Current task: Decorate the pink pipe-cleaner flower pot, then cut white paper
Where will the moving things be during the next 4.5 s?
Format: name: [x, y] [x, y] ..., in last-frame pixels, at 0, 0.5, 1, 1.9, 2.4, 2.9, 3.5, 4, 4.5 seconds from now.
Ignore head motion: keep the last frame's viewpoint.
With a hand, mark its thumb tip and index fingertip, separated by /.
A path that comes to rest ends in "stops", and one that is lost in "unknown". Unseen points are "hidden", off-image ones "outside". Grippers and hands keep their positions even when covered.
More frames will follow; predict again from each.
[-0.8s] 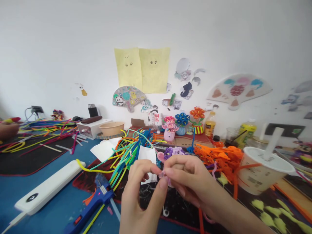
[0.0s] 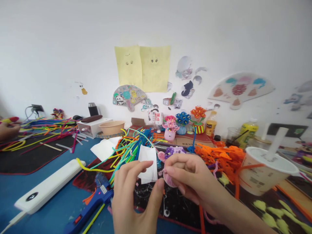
tiny pink pipe-cleaner piece: [164, 170] [163, 172] [164, 172] [162, 177] [161, 175] [159, 179] [186, 150] [191, 162] [188, 161]
left hand: [156, 177]/[152, 166] [148, 180]/[151, 176] [146, 181]/[150, 174] [158, 186]/[161, 180] [158, 184]/[162, 183] [152, 185]/[155, 186] [144, 179]/[141, 190] [147, 185]/[145, 189] [146, 180]/[140, 194]
right hand: [163, 168]/[163, 175] [161, 173]/[163, 176] [162, 170]/[163, 177] [160, 177]/[162, 178] [158, 175]/[163, 176] [157, 183]/[162, 186] [182, 153]/[185, 157] [190, 164]/[193, 167] [190, 162]/[192, 166]

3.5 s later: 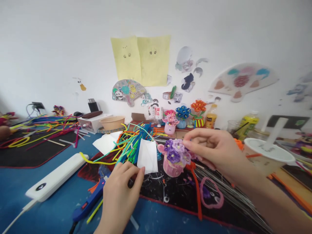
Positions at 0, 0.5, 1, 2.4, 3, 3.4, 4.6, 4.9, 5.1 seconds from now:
pink pipe-cleaner pot with purple flowers: [174, 158] [174, 158] [174, 158] [174, 158] [177, 156] [179, 153] [182, 157] stops
tiny pink pipe-cleaner piece: [183, 142] [188, 153] [186, 153] [199, 145] [203, 146] [202, 156] [201, 152] hidden hidden
left hand: [144, 170]/[142, 181] [148, 176]/[145, 179] [146, 171]/[141, 184] [153, 178]/[153, 164] [179, 167]/[169, 157] [180, 164]/[171, 156] [183, 169]/[175, 157] stops
right hand: [180, 144]/[183, 148] [188, 155]/[190, 158] [188, 153]/[190, 157] [200, 146]/[200, 148] [207, 148]/[204, 149] [210, 154]/[205, 156] [208, 155]/[199, 162] [206, 154]/[202, 157] [210, 153]/[201, 152]

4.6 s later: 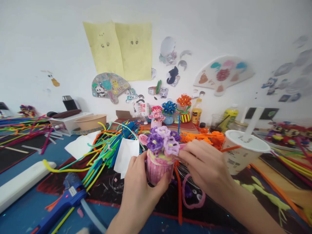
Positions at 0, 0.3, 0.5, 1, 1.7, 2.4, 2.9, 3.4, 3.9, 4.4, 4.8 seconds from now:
pink pipe-cleaner pot with purple flowers: [161, 157] [160, 156] [159, 157] [159, 157] [158, 156] [162, 119] [164, 126] [163, 128] [166, 128] [168, 127] [168, 129]
left hand: [162, 171]/[154, 157] [162, 170]/[153, 158] [162, 170]/[152, 157] [162, 170]/[152, 157] [161, 168]/[151, 154] [165, 130]/[156, 124] [167, 136]/[158, 127] [166, 138]/[159, 127] [168, 139]/[159, 127] [162, 132]/[162, 125] [164, 131]/[165, 126]
right hand: [185, 154]/[178, 162] [184, 153]/[180, 156] [188, 151]/[179, 150] [184, 157]/[173, 158] [196, 149]/[186, 151] [164, 135]/[161, 125] [166, 143]/[165, 131] [166, 143]/[166, 131] [169, 139]/[165, 134] [173, 137]/[168, 133] [172, 139]/[166, 135]

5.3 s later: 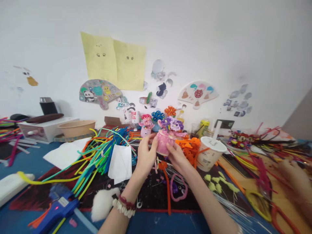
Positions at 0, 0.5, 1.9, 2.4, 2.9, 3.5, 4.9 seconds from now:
pink pipe-cleaner pot with purple flowers: [167, 137] [173, 134] [163, 139] stops
small googly eye: [139, 205] [139, 205] [158, 146] [157, 141] [157, 144] stops
left hand: [156, 138]/[157, 136] [157, 149]/[154, 159] [159, 148]/[157, 149] [157, 143]/[156, 141] [156, 145]/[157, 144] [157, 145]/[156, 145] [158, 147]/[157, 148]
right hand: [166, 143]/[163, 139] [173, 138]/[169, 136] [164, 145]/[159, 143] [165, 143]/[160, 139] [163, 144]/[159, 139] [163, 146]/[159, 138] [157, 154]/[158, 141]

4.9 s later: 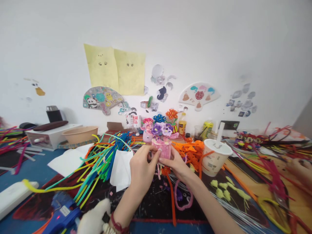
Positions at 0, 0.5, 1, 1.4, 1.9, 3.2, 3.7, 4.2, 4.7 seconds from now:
pink pipe-cleaner pot with purple flowers: [162, 143] [163, 143] [157, 149] [153, 151] [152, 146] stops
left hand: [159, 152]/[158, 152] [154, 149]/[153, 151] [150, 146]/[150, 149] [149, 145]/[148, 148] [155, 154]/[157, 153] [160, 157]/[164, 158] [161, 154]/[163, 156] [161, 155]/[162, 158] [163, 154]/[163, 157]
right hand: [159, 159]/[160, 145] [158, 155]/[160, 146] [153, 165]/[155, 151] [151, 168]/[153, 153] [165, 155]/[168, 164] [163, 154]/[158, 153] [163, 153]/[158, 151] [161, 156]/[158, 151] [162, 154]/[159, 149]

